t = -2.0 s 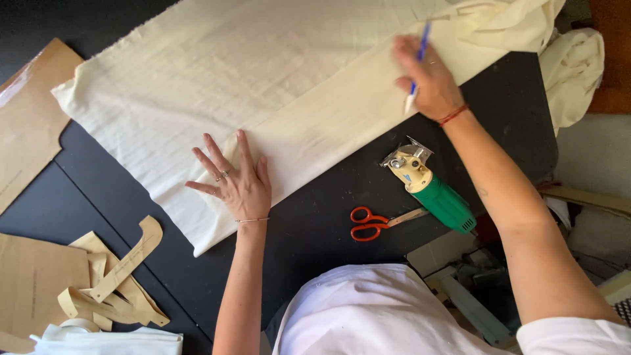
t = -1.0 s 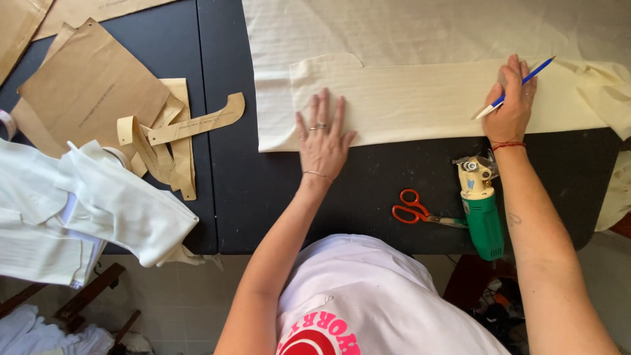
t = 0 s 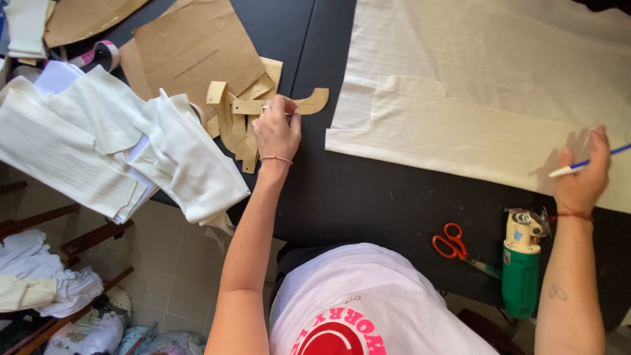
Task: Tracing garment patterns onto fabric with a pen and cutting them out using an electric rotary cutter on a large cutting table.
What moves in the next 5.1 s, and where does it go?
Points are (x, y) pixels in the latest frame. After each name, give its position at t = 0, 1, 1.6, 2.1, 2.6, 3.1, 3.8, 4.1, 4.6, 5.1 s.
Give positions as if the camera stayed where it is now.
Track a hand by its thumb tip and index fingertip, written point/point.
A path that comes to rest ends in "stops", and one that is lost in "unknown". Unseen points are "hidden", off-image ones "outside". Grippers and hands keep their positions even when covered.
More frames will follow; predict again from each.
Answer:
blue pen with white cap: (590, 161) (480, 147) (594, 122) (574, 125) (567, 131) outside outside outside outside outside
long brown paper pattern piece: (89, 16) outside (475, 156) (504, 145) (494, 148) (497, 153) stops
left hand: (294, 115)/(293, 109) outside (481, 88)/(477, 115) (393, 123)/(398, 100) (363, 121)/(375, 110) (368, 140)/(360, 127) (369, 133)/(361, 134) (368, 140)/(357, 136) (352, 148)/(338, 148) (351, 151)/(341, 135)
right hand: (571, 153)/(591, 134) (449, 142)/(457, 123) (551, 135)/(548, 124) (548, 133)/(540, 124) (544, 133)/(538, 123) outside outside (630, 225)/outside outside outside

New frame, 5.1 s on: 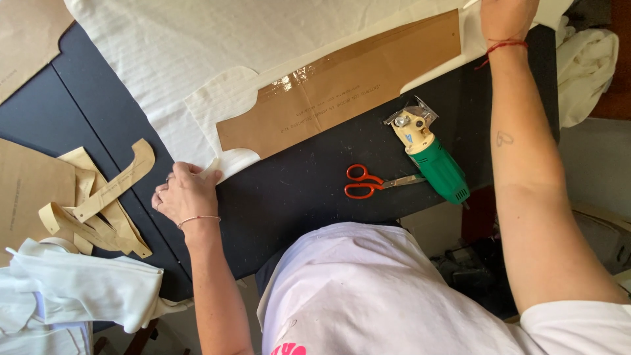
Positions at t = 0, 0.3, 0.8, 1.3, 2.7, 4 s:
blue pen with white cap: (484, 29) (484, 31) (479, 35) (478, 34) (156, 139) (260, 76)
large cream fabric sheet: (286, 41) (313, 32) stops
left hand: (219, 176)/(195, 173) (283, 149)/(279, 129) (308, 135)/(301, 109) (293, 136)/(299, 110) (305, 140)/(304, 119) (289, 143)/(293, 112)
right hand: (494, 4)/(499, 4) (452, 29)/(462, 24) (449, 33)/(461, 23) (449, 32)/(461, 21) (192, 136)/(195, 135) (266, 75)/(269, 73)

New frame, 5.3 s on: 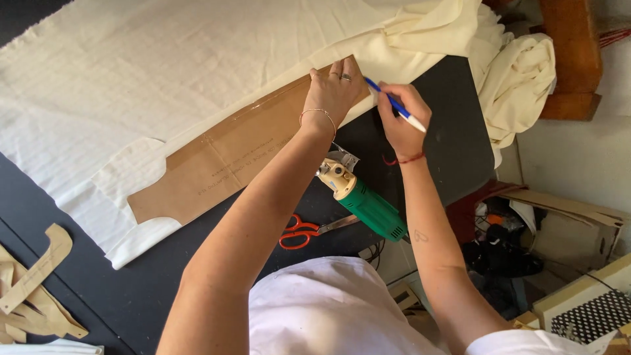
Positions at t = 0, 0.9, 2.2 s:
blue pen with white cap: (394, 104) (332, 169) (530, 330)
long brown paper pattern piece: (246, 143) (252, 142) outside
left hand: (327, 93)/(349, 69) (327, 95)/(349, 80) outside
right hand: (384, 92)/(381, 91) (326, 152)/(328, 152) outside

